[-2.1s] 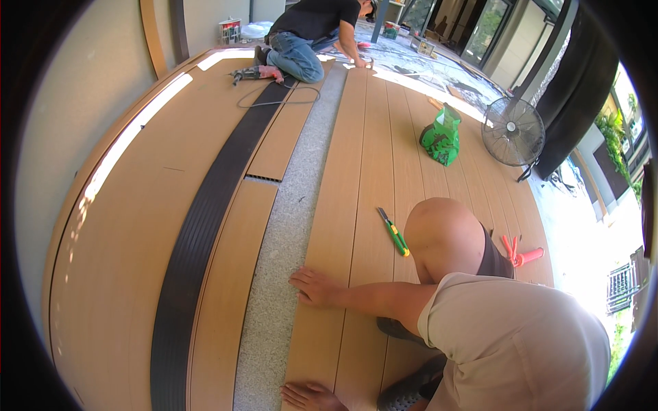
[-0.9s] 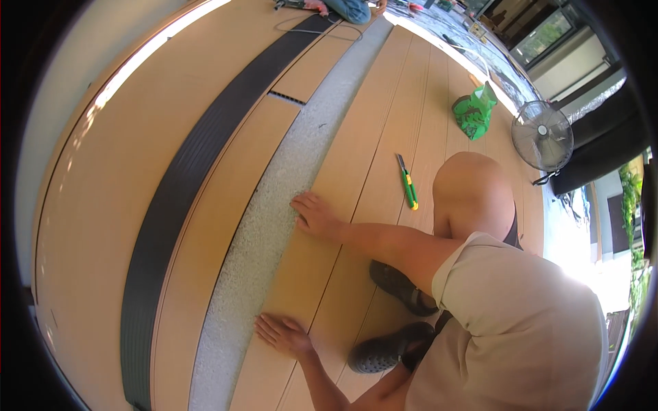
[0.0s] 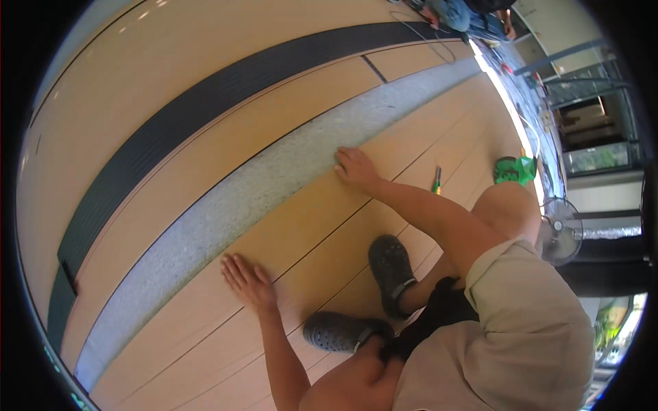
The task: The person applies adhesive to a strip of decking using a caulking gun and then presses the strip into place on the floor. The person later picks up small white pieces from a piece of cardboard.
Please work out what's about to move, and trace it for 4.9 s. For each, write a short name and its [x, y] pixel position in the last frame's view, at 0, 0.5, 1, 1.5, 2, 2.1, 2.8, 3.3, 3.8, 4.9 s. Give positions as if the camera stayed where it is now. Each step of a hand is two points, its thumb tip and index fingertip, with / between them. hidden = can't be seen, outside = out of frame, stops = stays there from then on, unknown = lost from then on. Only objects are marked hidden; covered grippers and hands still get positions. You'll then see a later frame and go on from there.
long tan decking board: [314, 214] [332, 201] [337, 204] [335, 200] [352, 184] [344, 195] [242, 269] stops
left hand: [256, 266]/[236, 254] [254, 272]/[236, 260] [254, 273]/[235, 260] [254, 270]/[235, 258] [261, 270]/[237, 257] [267, 277]/[243, 264] [279, 304]/[258, 294] [275, 307]/[256, 298] [274, 310]/[255, 301] [270, 300]/[248, 297]
right hand: [343, 163]/[345, 150] [404, 119]/[405, 118] [399, 113]/[399, 112] [446, 131]/[449, 132] [443, 176]/[442, 177] [417, 176]/[415, 177] [381, 201]/[373, 186] [416, 185]/[419, 169] [411, 181]/[410, 168] [383, 206]/[371, 195]

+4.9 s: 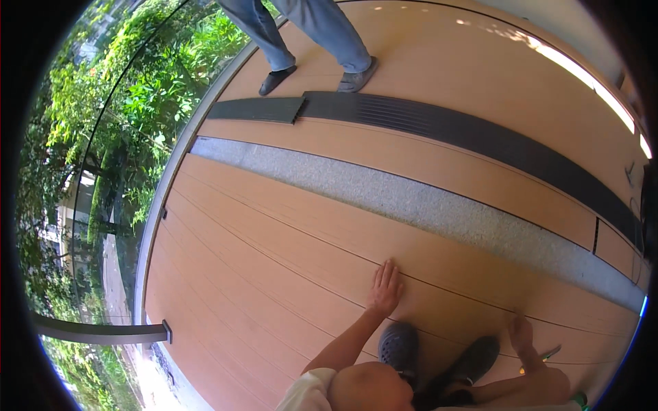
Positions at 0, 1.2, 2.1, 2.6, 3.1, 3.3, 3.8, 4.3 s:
right hand: [516, 324]/[519, 309] [513, 309]/[513, 296] [515, 307]/[514, 294] [513, 307]/[513, 294] [513, 307]/[512, 294] [513, 307]/[513, 294] [496, 326]/[495, 318] [477, 348]/[476, 344]

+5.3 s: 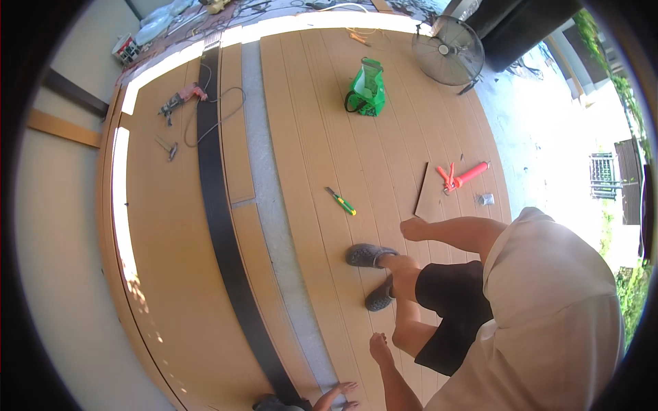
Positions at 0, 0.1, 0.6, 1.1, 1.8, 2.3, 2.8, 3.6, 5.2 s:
left hand: [353, 362]/[355, 359] [361, 360]/[364, 357] [411, 356]/[408, 355] [411, 248]/[407, 255] [377, 279]/[365, 288] [459, 271]/[447, 273] [538, 246]/[532, 246] [528, 206]/[525, 209] unknown
right hand: [404, 236]/[406, 235] [434, 237]/[437, 237] [457, 221]/[456, 222] [471, 202]/[468, 208] [446, 356]/[437, 359] [480, 361]/[475, 361] [571, 276]/[569, 277] [592, 257]/[589, 258] [576, 132]/[575, 131]

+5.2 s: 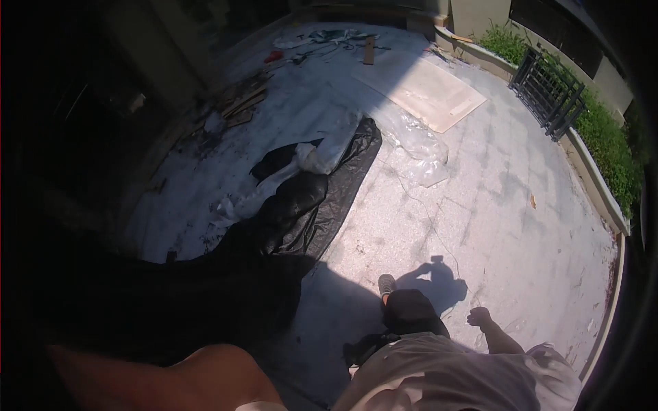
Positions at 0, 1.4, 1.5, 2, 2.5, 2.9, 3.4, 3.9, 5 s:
right hand: [467, 314]/[465, 315] [387, 99]/[386, 101] [378, 74]/[378, 76] [338, 73]/[340, 76] [326, 63]/[326, 64] [307, 39]/[308, 41] [292, 45]/[293, 47] [275, 69]/[276, 70] [272, 77]/[274, 76]

